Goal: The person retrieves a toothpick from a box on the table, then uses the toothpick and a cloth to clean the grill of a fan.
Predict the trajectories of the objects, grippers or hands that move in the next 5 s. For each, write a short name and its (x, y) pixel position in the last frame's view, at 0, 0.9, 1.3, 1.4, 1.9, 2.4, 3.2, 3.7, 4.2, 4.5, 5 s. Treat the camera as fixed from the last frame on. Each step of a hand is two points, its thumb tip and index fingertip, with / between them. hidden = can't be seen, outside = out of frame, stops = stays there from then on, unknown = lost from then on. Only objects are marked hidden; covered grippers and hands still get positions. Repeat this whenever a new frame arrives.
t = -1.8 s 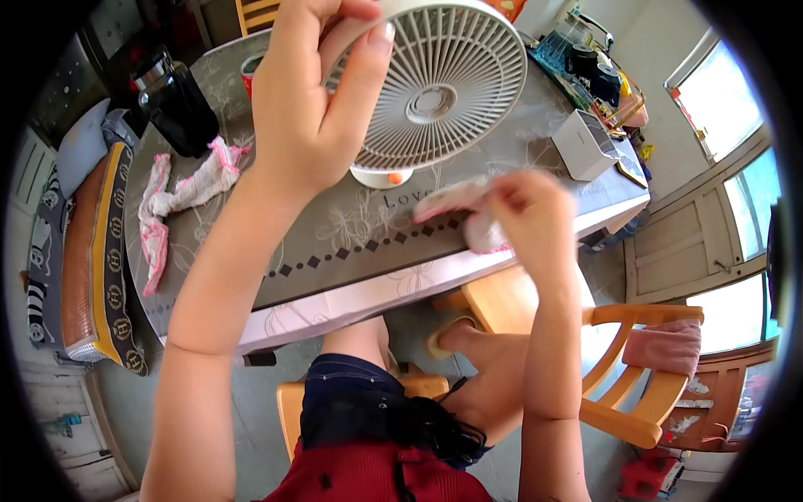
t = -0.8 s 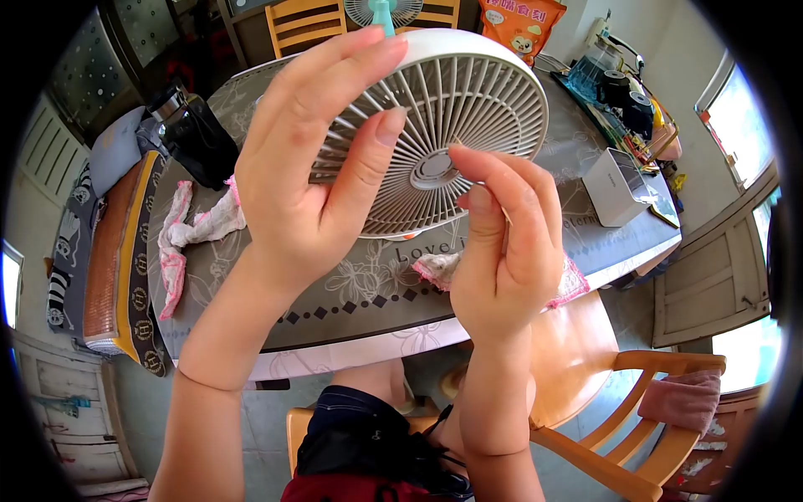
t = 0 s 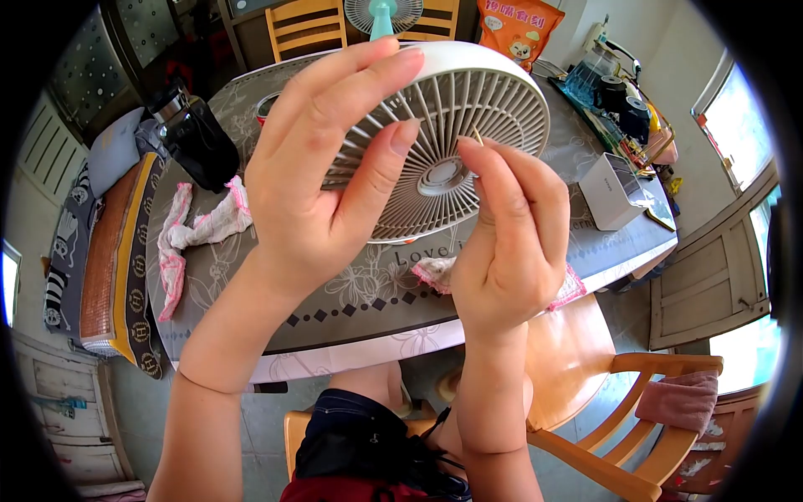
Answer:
white desk fan: hidden hidden hidden hidden hidden (442, 172) (442, 189) (453, 179) (464, 175) (469, 179) (483, 191)
wooden toothpick: (478, 137) (471, 146) (485, 136) (488, 135) (477, 142) (496, 141) (463, 302) (476, 256) (494, 169) (486, 178) (503, 183)
right hand: (454, 190)/(473, 143) (451, 194)/(466, 151) (462, 186)/(479, 139) (463, 185)/(482, 140) (457, 190)/(472, 146) (476, 189)/(490, 147) (489, 319)/(480, 303) (531, 280)/(539, 266) (503, 212)/(512, 187) (491, 208)/(502, 189) (505, 208)/(506, 186)

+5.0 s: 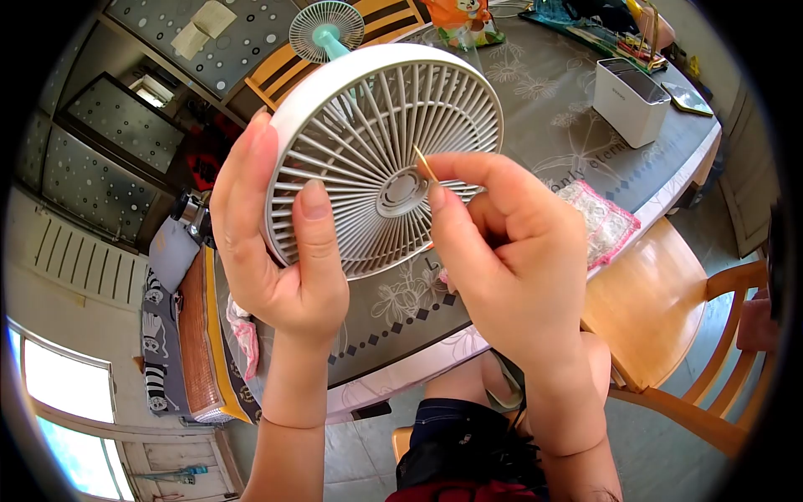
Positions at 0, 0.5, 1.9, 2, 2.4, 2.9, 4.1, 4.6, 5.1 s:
white desk fan: (400, 188) (397, 188) (418, 194) (407, 187) (402, 189) (403, 190) (407, 194) (407, 194) (386, 187)
wooden toothpick: (427, 166) (422, 172) (466, 147) (456, 151) (418, 169) (422, 177) (422, 163) (428, 149) (449, 177)
left hand: (293, 184)/(252, 128) (299, 182)/(256, 128) (345, 195)/(291, 132) (316, 186)/(270, 126) (301, 185)/(258, 126) (321, 185)/(271, 129) (337, 188)/(282, 129) (344, 190)/(287, 130) (293, 160)/(248, 110)
right hand: (441, 191)/(435, 166) (438, 196)/(430, 168) (483, 190)/(477, 155) (473, 194)/(466, 160) (438, 201)/(427, 169) (433, 221)/(436, 188) (436, 210)/(438, 169) (437, 200)/(447, 152) (477, 213)/(477, 192)

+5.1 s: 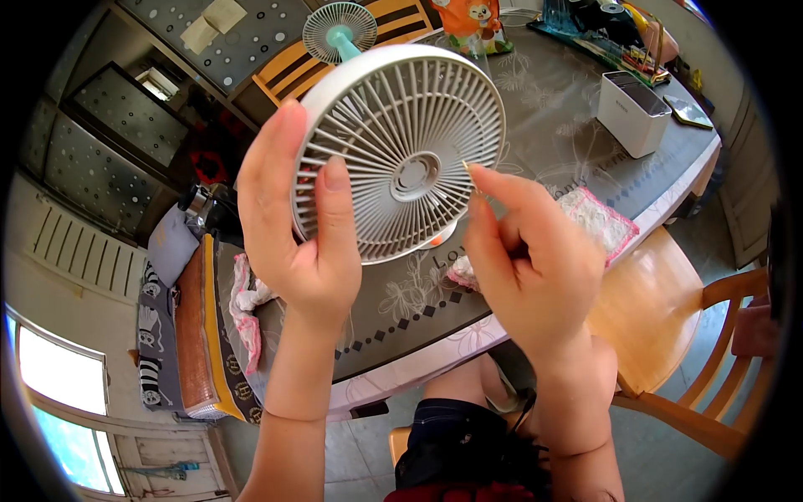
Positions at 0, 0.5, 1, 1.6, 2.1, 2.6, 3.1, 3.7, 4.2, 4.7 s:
wooden toothpick: (468, 169) (515, 265) (472, 196) (467, 205) (458, 202) (430, 220) (464, 203) (450, 202) (450, 201) (470, 201)
left hand: (323, 143)/(285, 91) (322, 150)/(289, 104) (318, 148)/(285, 101) (309, 149)/(280, 101) (315, 150)/(283, 102) (322, 148)/(284, 99) (305, 149)/(275, 101) stops
right hand: (493, 204)/(494, 184) (541, 269)/(543, 266) (494, 215)/(497, 209) (482, 226)/(482, 212) (479, 217)/(471, 205) (456, 223)/(445, 221) (487, 213)/(475, 212) (468, 217)/(460, 213) (468, 213)/(458, 205) (487, 210)/(476, 203)

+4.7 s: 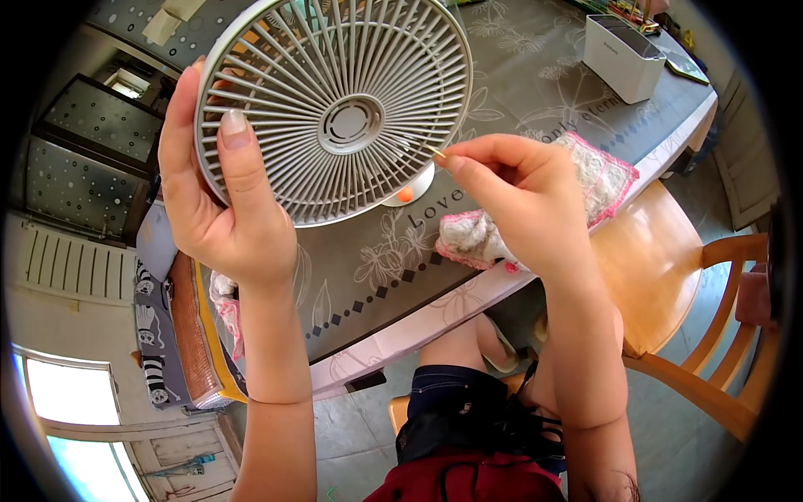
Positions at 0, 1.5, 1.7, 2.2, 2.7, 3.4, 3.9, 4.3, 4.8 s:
wooden toothpick: (438, 153) (422, 150) (431, 148) (416, 148) (509, 215) (556, 233) (588, 215) (545, 210) (523, 218)
left hand: (219, 122)/(187, 74) (234, 123)/(193, 75) (234, 121)/(191, 75) (235, 123)/(194, 75) (220, 119)/(191, 78) (220, 122)/(195, 85) (221, 123)/(198, 83) (223, 126)/(191, 78) (370, 275)/(322, 251)
right hand: (459, 162)/(446, 155) (447, 152)/(436, 154) (446, 154)/(435, 155) (439, 152)/(424, 151) (530, 217)/(528, 207) (575, 231)/(583, 231) (609, 223)/(608, 210) (560, 216)/(563, 213) (537, 227)/(540, 219)

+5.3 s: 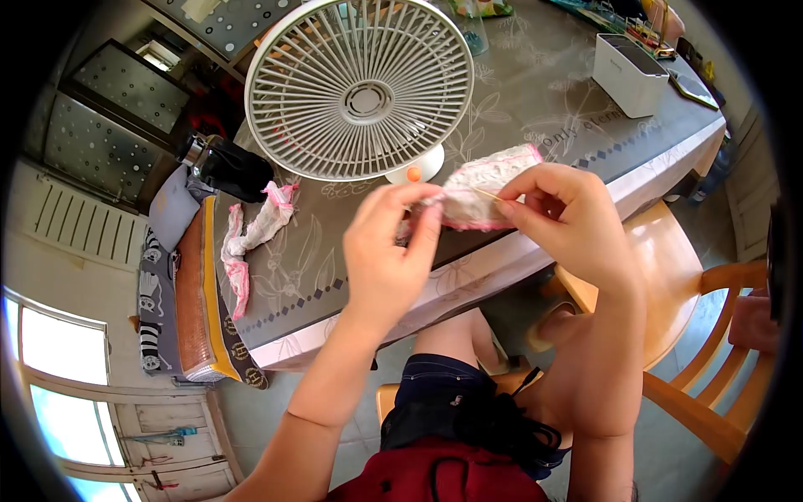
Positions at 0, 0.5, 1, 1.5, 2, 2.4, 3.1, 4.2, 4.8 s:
white desk fan: (366, 102) (366, 102) (366, 102) (373, 100) (372, 107) (386, 112) (385, 118) (373, 111) (381, 117)
wooden toothpick: (489, 195) (451, 192) (433, 158) (438, 148) hidden hidden hidden hidden hidden
white cloth with pink edging: (477, 190) (433, 194) (409, 180) (408, 175) (404, 172) (412, 175) (410, 173) (414, 183) (414, 179)
left hand: (435, 206)/(434, 191) (400, 178)/(390, 164) (353, 188)/(293, 159) (348, 143)/(298, 110) (355, 151)/(308, 117) (366, 158)/(319, 120) (362, 160)/(325, 124) (355, 157)/(305, 126) (362, 163)/(313, 127)
right hand: (507, 209)/(510, 204) (469, 200)/(473, 199) (437, 173)/(443, 168) (447, 161)/(444, 145) (443, 166)/(439, 149) (449, 162)/(447, 148) (444, 154)/(429, 144) (441, 175)/(442, 161) (443, 172)/(442, 159)

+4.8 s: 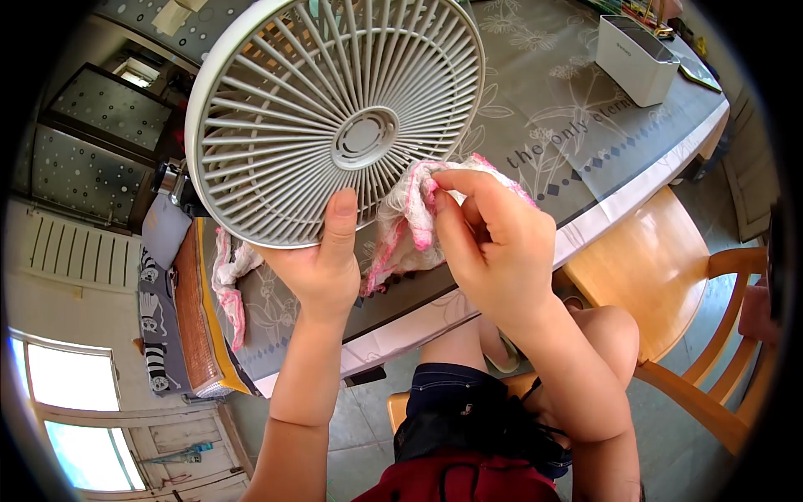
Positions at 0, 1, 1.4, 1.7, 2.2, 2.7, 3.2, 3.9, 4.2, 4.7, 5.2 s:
white desk fan: (363, 137) (356, 133) (368, 153) (376, 160) (380, 162) (350, 120) (344, 120) (357, 103) stops
wooden toothpick: hidden hidden hidden hidden (430, 189) (459, 196) (452, 206) (464, 214) (470, 217) (462, 215) hidden
white cloth with pink edging: (413, 218) (423, 219) (418, 223) (419, 224) (415, 223) (440, 230) (441, 237) (446, 222) (430, 221) (424, 229) (443, 195)
left hand: (345, 195)/(281, 154) (343, 191)/(284, 155) (341, 203)/(290, 162) (343, 210)/(280, 169) (344, 249)/(300, 184) (329, 179)/(258, 146) (305, 177)/(260, 144) (429, 250)/(402, 221) (408, 242)/(393, 217) (377, 231)/(373, 210) (428, 267)/(424, 247)
right hand: (446, 197)/(444, 182) (454, 200)/(457, 191) (446, 207)/(450, 196) (449, 203)/(444, 192) (444, 198)/(430, 185) (473, 197)/(461, 201) (471, 208)/(462, 212) (479, 198)/(471, 198) (487, 213)/(480, 209) (486, 224)/(483, 211) (462, 199)/(452, 195)

